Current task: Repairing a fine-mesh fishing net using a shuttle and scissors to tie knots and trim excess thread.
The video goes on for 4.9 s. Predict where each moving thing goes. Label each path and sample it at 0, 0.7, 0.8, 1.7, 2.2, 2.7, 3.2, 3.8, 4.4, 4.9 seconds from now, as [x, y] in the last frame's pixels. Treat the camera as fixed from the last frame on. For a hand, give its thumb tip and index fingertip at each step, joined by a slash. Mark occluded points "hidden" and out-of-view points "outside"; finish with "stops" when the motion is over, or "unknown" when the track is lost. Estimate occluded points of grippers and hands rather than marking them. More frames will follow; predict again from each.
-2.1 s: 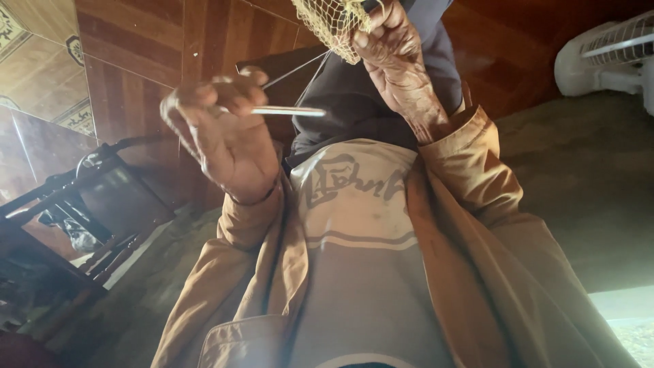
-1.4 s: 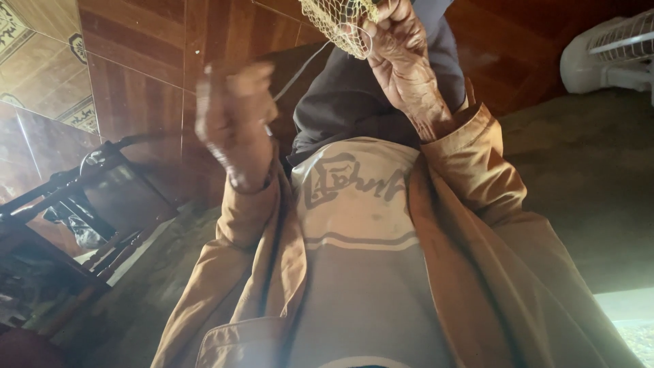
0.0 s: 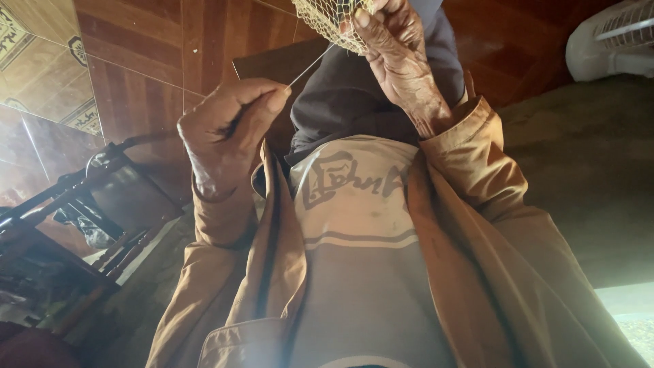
fine-mesh fishing net: [333, 18] [333, 19] [333, 14] outside [355, 3] [373, 17] [359, 10] outside outside outside
left hand: [284, 96]/[282, 87] [260, 74]/[264, 77] [231, 75]/[240, 72] [445, 121]/[461, 113] [401, 156]/[314, 129] [319, 71]/[319, 61] [344, 85]/[340, 50] [343, 74]/[353, 49] [328, 93]/[327, 72] [316, 73]/[312, 54]
right hand: [358, 19]/[365, 8] [361, 28]/[375, 24] [364, 29]/[375, 22] [371, 32]/[369, 18] [443, 14]/[431, 13] [456, 15]/[439, 9] [441, 13]/[428, 15] [435, 28]/[423, 26] [426, 31]/[417, 27] [426, 12]/[415, 9]

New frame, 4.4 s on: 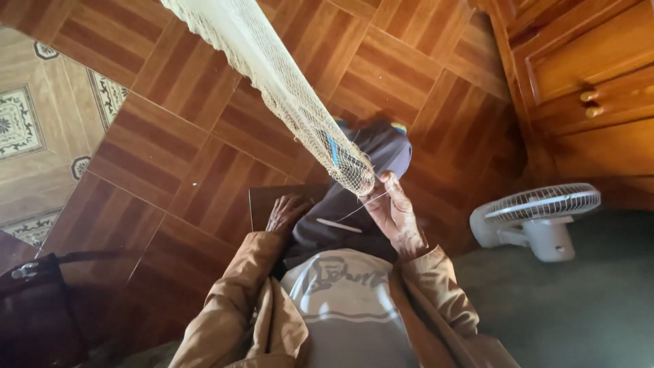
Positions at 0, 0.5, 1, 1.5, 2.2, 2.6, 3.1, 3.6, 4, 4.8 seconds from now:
fine-mesh fishing net: [291, 97] [285, 83] [278, 74] [274, 73] [284, 85] [306, 113] [325, 129] [331, 136] [339, 137] [340, 138]
yellow-handled scissors: hidden [315, 188] [315, 188] [315, 188] [315, 188] [315, 188] [306, 176] [297, 186] [308, 180] [301, 184]
left hand: [312, 221]/[315, 205] [304, 206]/[305, 193] [309, 200]/[308, 192] [305, 197]/[307, 190] [306, 197]/[304, 189] [311, 191]/[307, 192] [289, 176]/[289, 178] [285, 187]/[281, 187] [277, 189]/[288, 186] [271, 190]/[280, 190]
right hand: [390, 181]/[385, 178] [388, 173]/[383, 170] [385, 172]/[382, 170] [383, 171]/[378, 169] [384, 173]/[379, 170] [384, 171]/[378, 170] [386, 170]/[381, 169] stops

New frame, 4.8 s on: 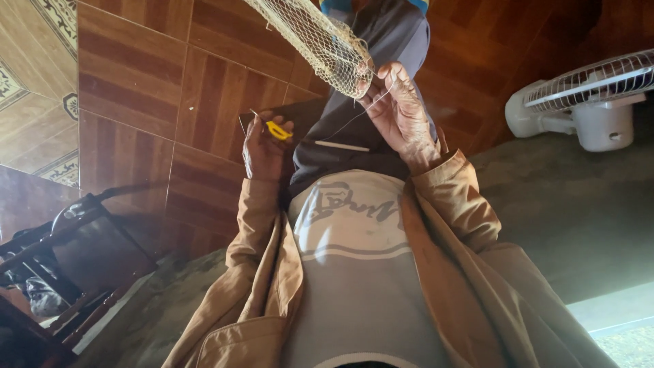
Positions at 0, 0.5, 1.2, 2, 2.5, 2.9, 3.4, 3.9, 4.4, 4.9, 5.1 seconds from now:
yellow-handled scissors: [272, 126] [300, 121] [373, 107] [381, 93] [393, 89] [398, 85] [397, 86] [401, 85] [411, 85] [415, 83] [418, 80]
left hand: [258, 117]/[269, 115] [299, 135]/[304, 113] [361, 136]/[373, 109] [351, 136]/[362, 102] [360, 130]/[369, 102] [359, 131]/[366, 102] [363, 137]/[371, 105] [361, 135]/[368, 103] [355, 140]/[370, 105] [365, 137]/[369, 103] [360, 138]/[366, 104]
right hand: [391, 79]/[384, 80] [390, 84]/[383, 84] [386, 85]/[381, 87] [385, 85]/[379, 87] [386, 84]/[379, 88] [384, 85]/[380, 91] stops

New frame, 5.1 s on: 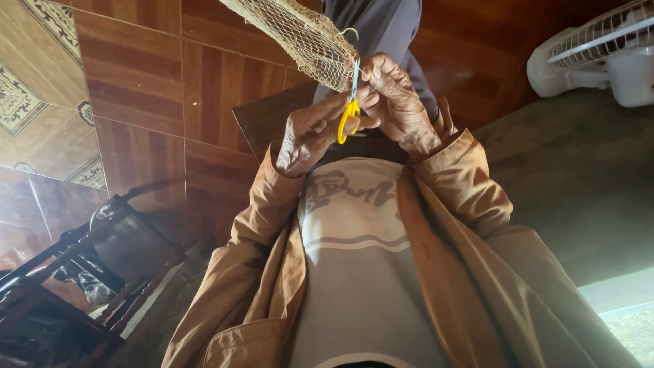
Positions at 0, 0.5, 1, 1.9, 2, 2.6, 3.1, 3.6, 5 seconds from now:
fine-mesh fishing net: [306, 38] [305, 37] [306, 37] [305, 38] [303, 36] [308, 38] [319, 36] [309, 36] [308, 39]
yellow-handled scissors: [353, 101] [353, 100] [356, 103] [354, 105] [354, 106] [354, 108] [325, 111] [321, 121] [318, 86]
left hand: [348, 131]/[348, 95] [355, 125]/[358, 86] [356, 134]/[358, 92] [355, 134]/[358, 99] [359, 136]/[359, 98] [359, 129]/[364, 94] [332, 135]/[329, 94] [337, 141]/[330, 106] [308, 86]/[308, 68]
right hand: [371, 73]/[368, 78] [369, 77]/[366, 77] [367, 76]/[366, 78] [370, 82]/[363, 80] [369, 83]/[363, 79] [370, 84]/[365, 78] [396, 64]/[388, 71] [392, 70]/[387, 76] [372, 76]/[370, 77]

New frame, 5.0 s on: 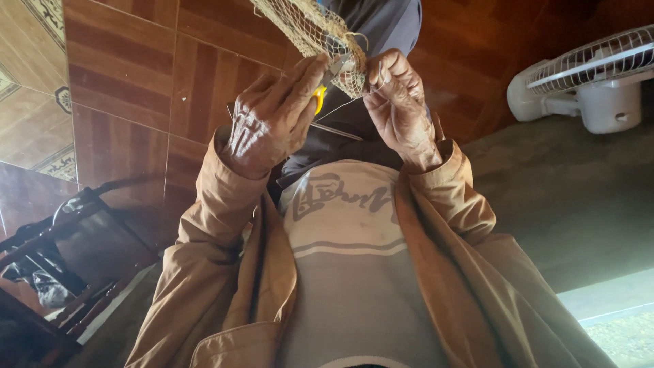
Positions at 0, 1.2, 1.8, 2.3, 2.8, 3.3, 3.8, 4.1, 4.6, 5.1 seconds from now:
left hand: [316, 82]/[321, 62] [321, 98]/[320, 64] [319, 89]/[322, 61] [316, 95]/[318, 65] [313, 102]/[319, 72] [315, 99]/[321, 71] [315, 93]/[318, 69] [321, 83]/[314, 72] [319, 98]/[320, 71] [317, 89]/[319, 68]

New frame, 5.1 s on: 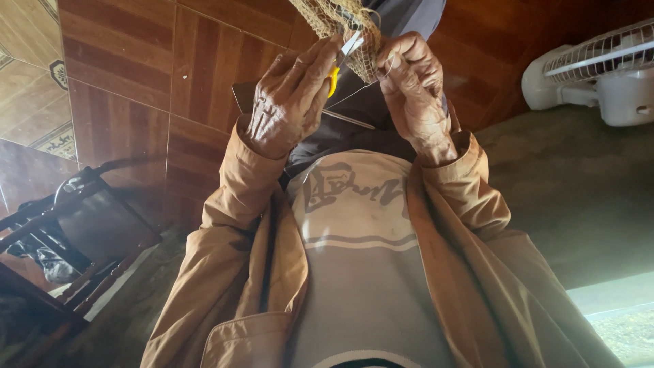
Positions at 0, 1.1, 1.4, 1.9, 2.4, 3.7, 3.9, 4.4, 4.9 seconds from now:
fine-mesh fishing net: [342, 20] [341, 19] [339, 19] [342, 26] outside outside outside outside outside
yellow-handled scissors: [339, 63] [339, 61] [337, 60] [315, 59] [277, 102] [295, 113] stops
left hand: [328, 70]/[333, 47] [328, 72]/[334, 42] [324, 64]/[332, 44] [311, 70]/[306, 46] [279, 115]/[274, 96] [299, 127]/[296, 111] [298, 132]/[297, 110] [295, 145]/[312, 129] [332, 125]/[319, 110]
right hand: [390, 57]/[383, 62] [386, 58]/[381, 61] [385, 58]/[378, 57] [390, 55]/[383, 55] [419, 11]/[409, 9] outside outside outside outside

